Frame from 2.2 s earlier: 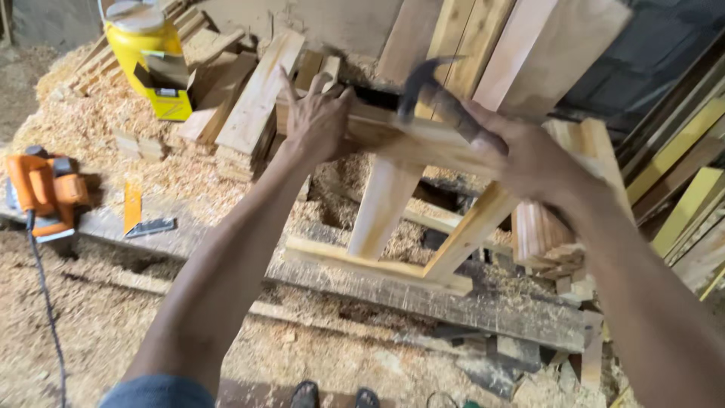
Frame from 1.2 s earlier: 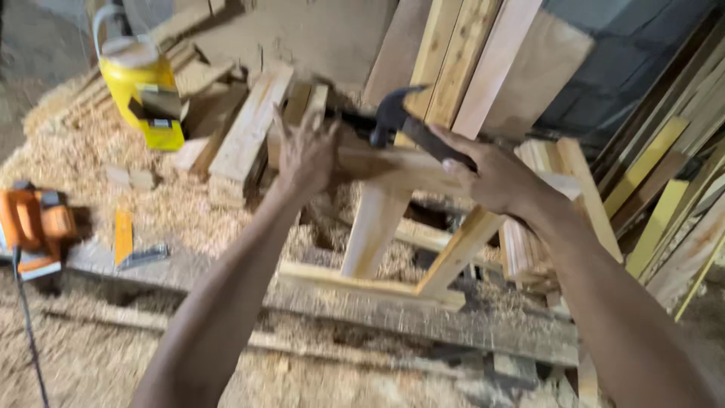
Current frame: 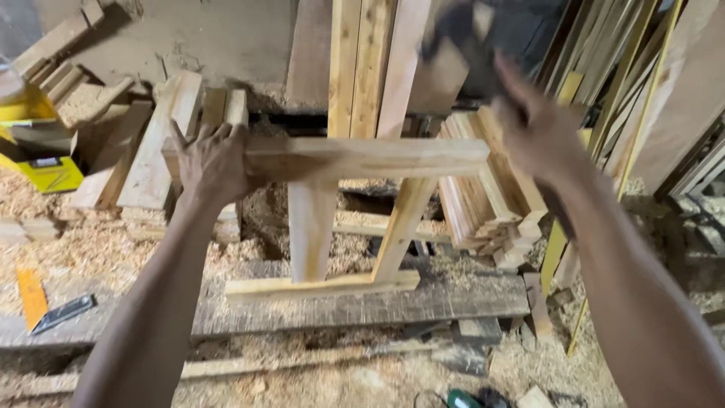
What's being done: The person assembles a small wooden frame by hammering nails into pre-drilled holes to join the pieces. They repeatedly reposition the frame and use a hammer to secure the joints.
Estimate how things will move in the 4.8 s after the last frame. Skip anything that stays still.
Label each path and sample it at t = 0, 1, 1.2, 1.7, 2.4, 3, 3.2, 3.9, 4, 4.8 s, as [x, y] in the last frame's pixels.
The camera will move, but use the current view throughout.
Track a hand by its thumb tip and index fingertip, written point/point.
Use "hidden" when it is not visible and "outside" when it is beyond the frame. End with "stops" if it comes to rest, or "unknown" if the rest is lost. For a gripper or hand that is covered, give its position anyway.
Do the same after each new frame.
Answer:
claw hammer: [512, 113] [375, 156] [363, 118] [351, 162] [359, 254] [360, 284] [346, 305] [368, 256] [375, 252] [345, 159]
small wooden frame: [313, 221] [302, 224] [299, 226] [299, 226] [299, 225] [296, 226] stops
left hand: [269, 187]/[247, 132] [250, 168]/[240, 132] [248, 181]/[238, 130] [225, 158]/[238, 123] [270, 187]/[254, 135] [263, 178]/[257, 130] [270, 182]/[257, 134] [267, 183]/[256, 134] [261, 182]/[256, 131] [258, 179]/[247, 133]
right hand: [496, 103]/[504, 56] [378, 163]/[367, 127] [351, 120]/[341, 73] [345, 169]/[333, 130] [364, 238]/[363, 221] [356, 262]/[353, 265] [340, 282]/[336, 290] [369, 235]/[360, 226] [367, 227]/[361, 225] [328, 162]/[323, 115]

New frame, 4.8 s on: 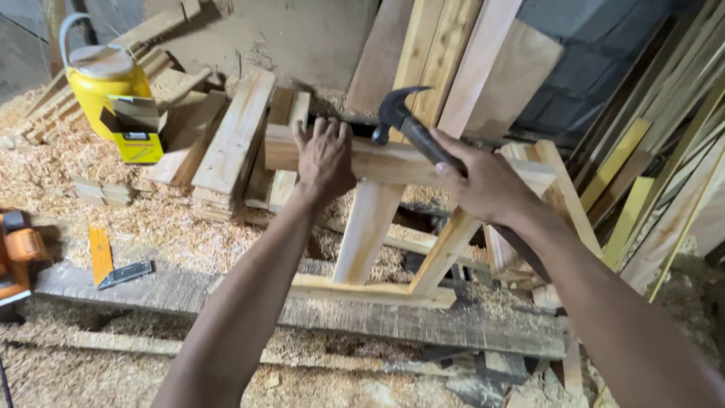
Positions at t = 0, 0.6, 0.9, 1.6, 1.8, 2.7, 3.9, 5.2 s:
claw hammer: [451, 165] [539, 123] [601, 152] [614, 157] [569, 187] [493, 162] [539, 187] [467, 170]
small wooden frame: [369, 227] [372, 224] [384, 229] [379, 234] [379, 241] [374, 233] stops
left hand: [344, 175]/[342, 131] [359, 168]/[354, 122] [420, 163]/[428, 141] [411, 179]/[413, 150] [410, 158]/[422, 140] [383, 189]/[368, 148] [369, 178]/[371, 143] [369, 186]/[345, 136]
right hand: [437, 166]/[435, 122] [530, 125]/[536, 75] [586, 159]/[595, 119] [603, 156]/[603, 131] [563, 199]/[554, 163] [488, 177]/[477, 136] [536, 196]/[529, 158] [469, 185]/[453, 141]

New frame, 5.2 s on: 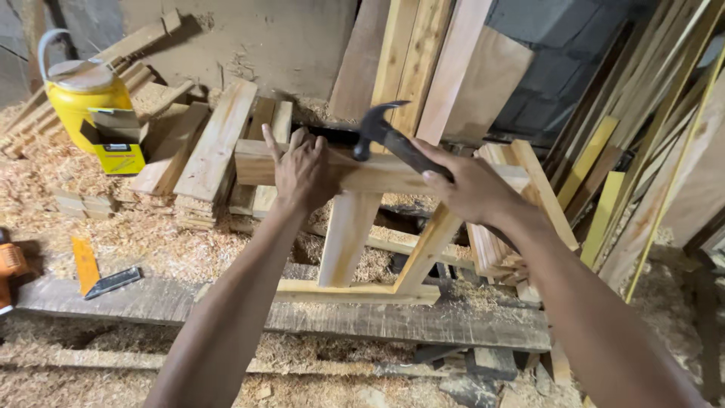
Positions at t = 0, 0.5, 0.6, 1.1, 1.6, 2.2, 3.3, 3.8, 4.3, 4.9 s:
claw hammer: [431, 168] [548, 193] [553, 190] [523, 164] [431, 141] [503, 252] [456, 275] [450, 283] [467, 279] [467, 279]
small wooden frame: [349, 232] [351, 230] [351, 230] [352, 230] [351, 230] [357, 239] [364, 203] [362, 204] [361, 210] [368, 222]
left hand: [344, 187]/[319, 141] [327, 178]/[325, 134] [321, 176]/[320, 131] [314, 152]/[322, 132] [338, 185]/[324, 137] [412, 179]/[385, 145] [418, 171]/[401, 132] [420, 173]/[407, 134] [415, 180]/[412, 136] [412, 173]/[408, 144]
right hand: [432, 181]/[416, 141] [539, 184]/[532, 150] [541, 198]/[537, 165] [506, 168]/[503, 133] [426, 157]/[412, 117] [484, 252]/[490, 251] [445, 267]/[447, 271] [443, 283]/[446, 284] [494, 159]/[501, 154] [454, 169]/[450, 155]

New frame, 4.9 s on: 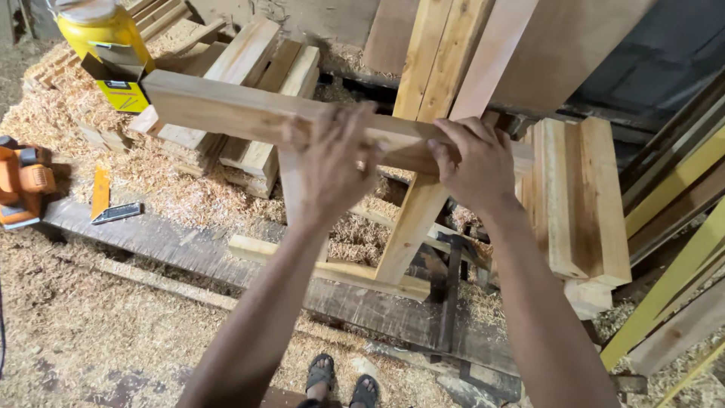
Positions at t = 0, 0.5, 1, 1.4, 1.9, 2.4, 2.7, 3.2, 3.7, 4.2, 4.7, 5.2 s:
small wooden frame: [306, 198] [309, 213] [306, 205] [299, 207] [322, 228] [355, 292] [327, 345] [266, 351] [265, 288] [314, 215] [344, 219] [352, 211]
left hand: [375, 143]/[372, 103] [344, 131]/[334, 104] [347, 151]/[337, 112] [346, 158]/[335, 118] [334, 154]/[307, 141] [320, 230]/[248, 213] [300, 298]/[172, 322] [287, 378]/outside [195, 387]/[83, 329] [219, 250]/[191, 210] [280, 260]/[244, 214] [278, 258]/[253, 225]
right hand: [436, 146]/[438, 125] [432, 146]/[440, 125] [433, 149]/[444, 131] [434, 155]/[445, 134] [429, 187]/[433, 166] [408, 256]/[389, 244] [331, 262]/[317, 253] [294, 303]/[246, 285] [279, 267]/[269, 234] [325, 232]/[320, 188] [357, 247]/[363, 202] [356, 243]/[361, 203]

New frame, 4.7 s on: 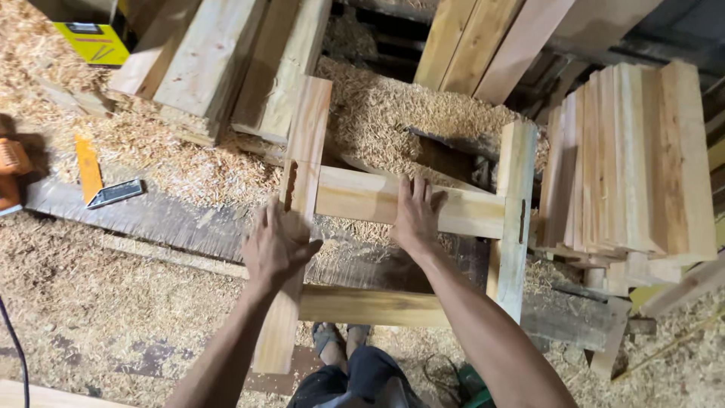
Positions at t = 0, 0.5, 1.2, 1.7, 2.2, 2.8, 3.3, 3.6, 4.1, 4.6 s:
small wooden frame: [397, 202] [394, 191] [385, 178] [387, 177] [389, 178] [390, 179] [388, 180] [388, 181] [395, 173] [395, 173]
left hand: [318, 248]/[271, 197] [308, 239]/[275, 203] [313, 225]/[280, 190] [314, 218]/[283, 190] [307, 218]/[272, 200] [305, 217]/[269, 199] [302, 220]/[269, 203] [294, 217]/[289, 212] [277, 237]/[274, 228] [196, 123]/[195, 120]
right hand: [399, 225]/[407, 174] [390, 216]/[394, 171] [392, 199]/[392, 162] [385, 202]/[391, 159] [448, 228]/[476, 212] [457, 235]/[474, 206] [456, 236]/[476, 208] [454, 230]/[471, 206] [333, 193]/[331, 184] [222, 119]/[222, 119]

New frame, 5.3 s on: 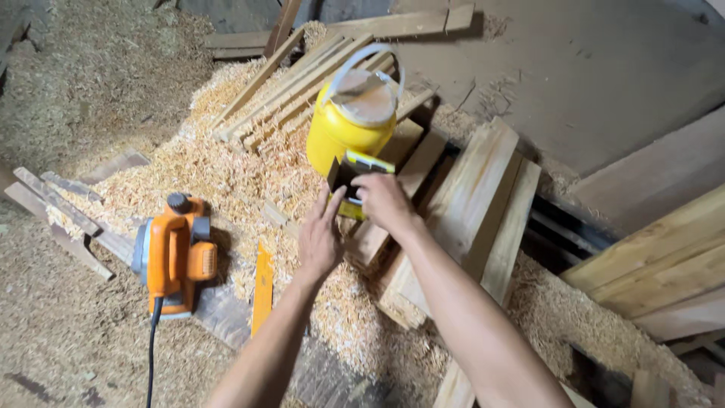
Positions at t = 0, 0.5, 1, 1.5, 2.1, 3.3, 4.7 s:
small metal nails: hidden hidden [378, 193] [436, 301] outside outside outside
left hand: [331, 221]/[342, 186] [335, 238]/[342, 186] [340, 211]/[332, 191] [421, 282]/[429, 282] outside outside outside
right hand: [358, 191]/[352, 182] [360, 194]/[367, 186] [383, 187]/[379, 182] [473, 310]/[473, 303] outside outside outside

